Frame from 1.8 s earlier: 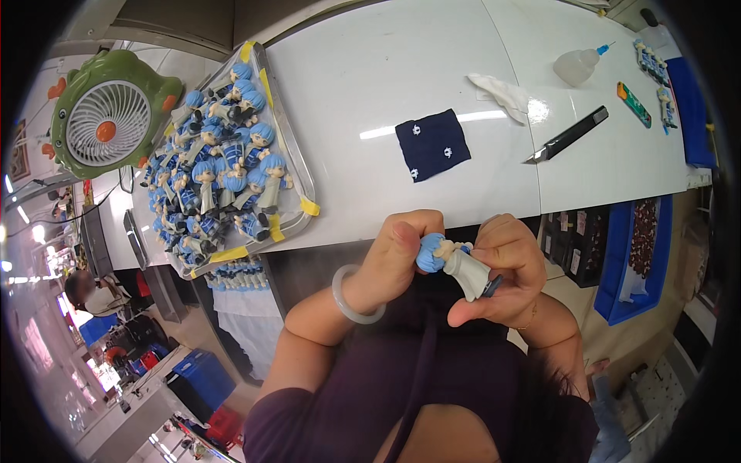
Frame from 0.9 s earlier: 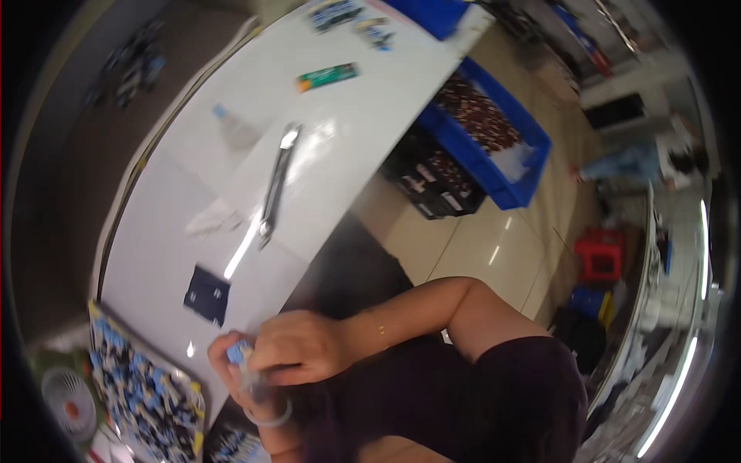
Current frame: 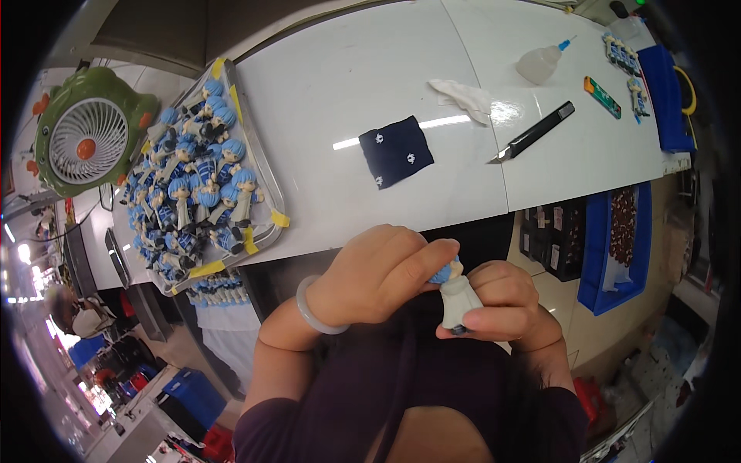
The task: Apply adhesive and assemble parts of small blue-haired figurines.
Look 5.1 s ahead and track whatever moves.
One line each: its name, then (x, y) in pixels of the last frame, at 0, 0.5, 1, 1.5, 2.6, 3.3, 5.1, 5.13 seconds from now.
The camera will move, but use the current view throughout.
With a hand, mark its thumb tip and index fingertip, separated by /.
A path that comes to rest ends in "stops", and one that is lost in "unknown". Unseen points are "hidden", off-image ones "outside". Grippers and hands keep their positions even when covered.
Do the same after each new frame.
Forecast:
blue-haired caped figurine: (455, 294) (456, 319) (456, 313) (372, 213) (392, 270) (403, 289) (403, 296) (405, 296)
glue bottle with blue nozzle: (540, 64) (540, 64) (540, 64) (540, 64) (454, 243) (462, 279) (496, 272) (499, 273)
left hand: (434, 277)/(453, 242) (433, 301)/(454, 288) (438, 307)/(462, 297) (382, 236)/(382, 193) (425, 322)/(404, 274) (426, 334)/(413, 286) (423, 324)/(419, 281) (424, 324)/(420, 281)
right hand: (438, 328)/(466, 319) (442, 329)/(464, 354) (444, 320)/(464, 347) (538, 176)/(574, 146) (431, 287)/(433, 242) (420, 316)/(430, 282) (498, 255)/(487, 261) (499, 255)/(488, 260)

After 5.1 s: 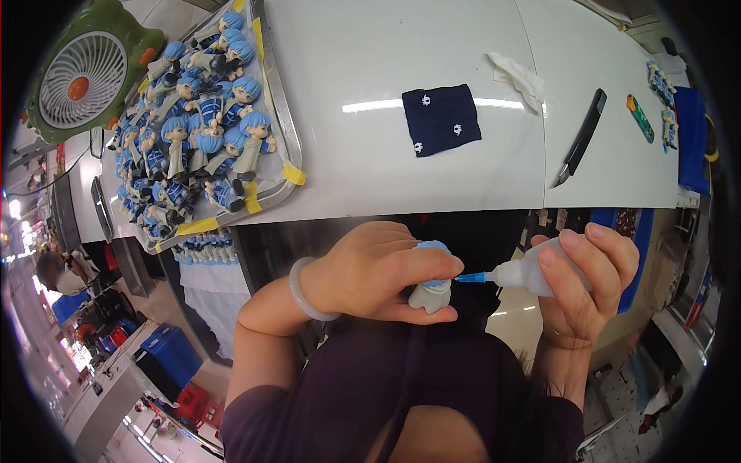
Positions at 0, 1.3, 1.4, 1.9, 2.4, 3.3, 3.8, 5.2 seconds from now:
blue-haired caped figurine: (432, 284) (443, 274) (446, 269) (442, 277) (429, 260) (428, 266) (427, 267) (458, 276)
glue bottle with blue nozzle: (537, 272) (518, 248) (512, 255) (504, 256) (517, 234) (522, 242) (522, 245) (636, 121)
left hand: (448, 316)/(453, 269) (462, 309)/(464, 240) (460, 301)/(471, 245) (453, 292)/(465, 236) (443, 322)/(453, 225) (447, 314)/(438, 239) (448, 317)/(438, 240) (451, 345)/(464, 231)
right hand: (536, 252)/(536, 258) (481, 274)/(499, 228) (468, 287)/(491, 242) (448, 291)/(476, 254) (503, 239)/(515, 211) (526, 243)/(519, 221) (526, 245)/(519, 226) (465, 273)/(478, 232)

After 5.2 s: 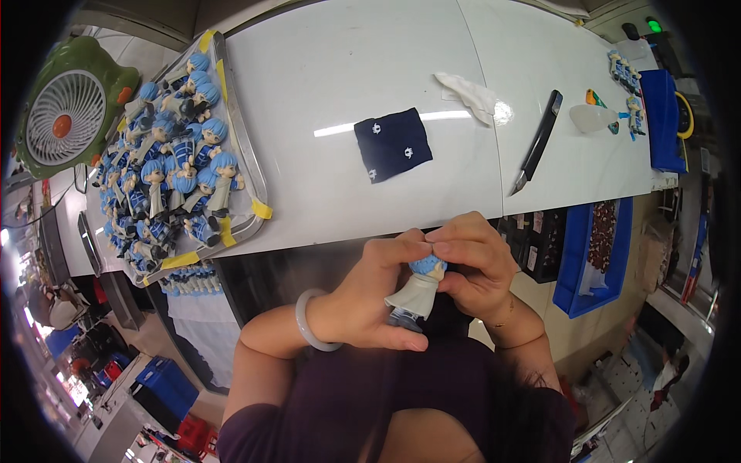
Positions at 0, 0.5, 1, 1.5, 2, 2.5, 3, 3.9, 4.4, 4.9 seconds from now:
blue-haired caped figurine: (418, 291) (428, 290) (435, 314) (429, 336) (430, 326) (431, 337) (440, 317) (413, 313) (338, 263) hidden
left hand: (418, 355)/(419, 248) (434, 352)/(435, 251) (421, 304)/(441, 269) (430, 323)/(446, 299) (418, 319)/(425, 284) (417, 308)/(424, 308) (419, 319)/(419, 268) (400, 300)/(406, 271) (305, 259)/(317, 219) (109, 145)/(115, 148)
right hand: (427, 287)/(434, 248) (433, 282)/(440, 249) (430, 309)/(444, 270) (425, 328)/(437, 300) (442, 321)/(449, 281) (427, 326)/(442, 303) (431, 295)/(442, 270) (418, 306)/(424, 273) (413, 270)/(429, 215) (432, 235)/(431, 219)

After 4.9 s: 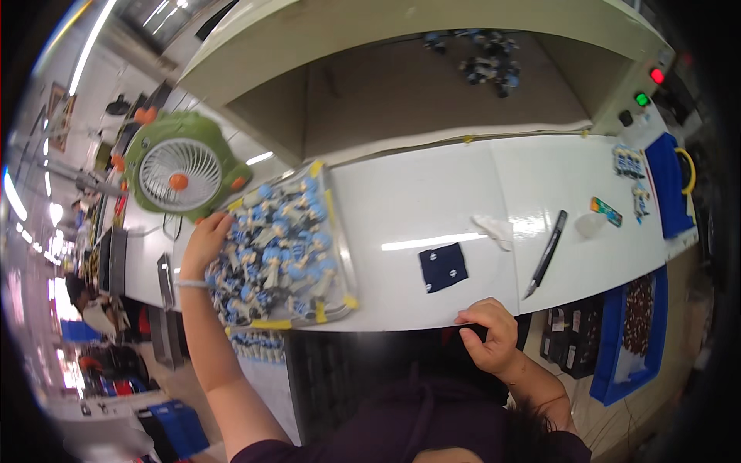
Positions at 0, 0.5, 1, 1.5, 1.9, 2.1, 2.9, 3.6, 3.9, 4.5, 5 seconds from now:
blue-haired caped figurine: hidden hidden hidden (432, 291) (445, 352) (449, 346) (443, 362) (441, 370) (445, 371) (437, 352) (436, 373)
glue bottle with blue nozzle: (591, 225) (591, 225) (591, 225) (591, 225) (591, 225) (591, 225) (591, 225) (591, 225) (591, 225) (591, 225) (569, 278)
left hand: (226, 218)/(228, 222) (402, 125)/(401, 106) (430, 58)/(423, 37) (397, 297)/(441, 260) (434, 395)/(425, 324) (434, 375)/(440, 323) (428, 359)/(449, 329) (426, 376)/(451, 331) (434, 387)/(451, 334) (426, 337)/(445, 322) (424, 359)/(453, 349)
right hand: (463, 330)/(462, 318) (498, 306)/(499, 297) (491, 317)/(494, 306) (499, 309)/(504, 300) (444, 375)/(457, 324) (448, 359)/(455, 322) (428, 391)/(451, 365) (437, 387)/(451, 376) (452, 376)/(455, 375) (586, 246)/(620, 228) (561, 288)/(563, 264)

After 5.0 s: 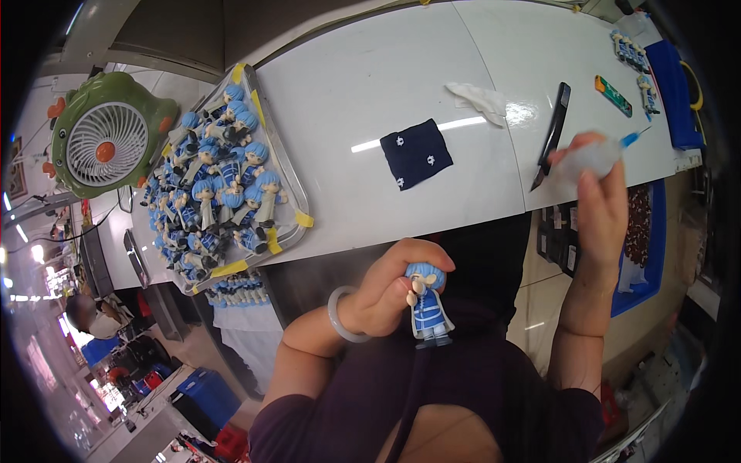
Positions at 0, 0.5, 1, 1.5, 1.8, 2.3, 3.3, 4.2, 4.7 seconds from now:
blue-haired caped figurine: (427, 303) (406, 306) (412, 309) (411, 307) (413, 305) (412, 290) (365, 223) (368, 227) (373, 225)
glue bottle with blue nozzle: (591, 160) (516, 258) (521, 271) (520, 276) (520, 275) (596, 117) (598, 105) stops
green and orange blade case: (614, 96) (614, 96) (614, 96) (614, 96) (614, 96) (614, 96) (624, 89) (638, 104) (641, 105)
left hand: (406, 285)/(447, 264) (381, 282)/(434, 274) (389, 286)/(431, 272) (391, 285)/(426, 266) (392, 283)/(427, 263) (391, 273)/(428, 248) (338, 200)/(375, 195) (340, 206)/(383, 199) (343, 203)/(388, 199)
right hand: (582, 172)/(578, 142) (523, 254)/(514, 234) (512, 272)/(510, 259) (516, 283)/(508, 279) (518, 281)/(509, 276) (585, 129)/(591, 105) (620, 98)/(623, 89) (646, 97)/(636, 112) (649, 98)/(638, 112)

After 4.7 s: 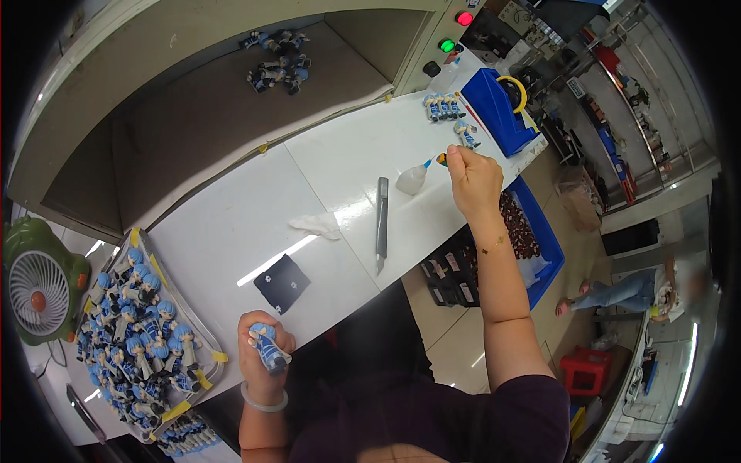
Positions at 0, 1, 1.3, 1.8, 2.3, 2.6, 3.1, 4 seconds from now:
blue-haired caped figurine: (267, 346) (269, 358) (267, 357) (251, 342) (265, 317) (282, 323) (309, 356) (310, 368)
glue bottle with blue nozzle: (412, 178) (412, 178) (403, 182) (414, 181) (400, 251) (387, 265) (380, 279) (346, 310)
green and orange blade case: (445, 160) (424, 175) stops
left hand: (241, 337)/(271, 324) (244, 345)/(279, 330) (242, 346)/(277, 324) (231, 327)/(263, 322) (235, 324)/(268, 302) (256, 337)/(272, 296) (295, 367)/(295, 329) (296, 364)/(305, 347)
right hand: (451, 149)/(448, 164) (436, 180)/(440, 152) (407, 193)/(415, 162) (416, 182)/(417, 167) (411, 253)/(396, 233) (398, 267)/(381, 255) (392, 286)/(374, 269) (351, 324)/(340, 305)

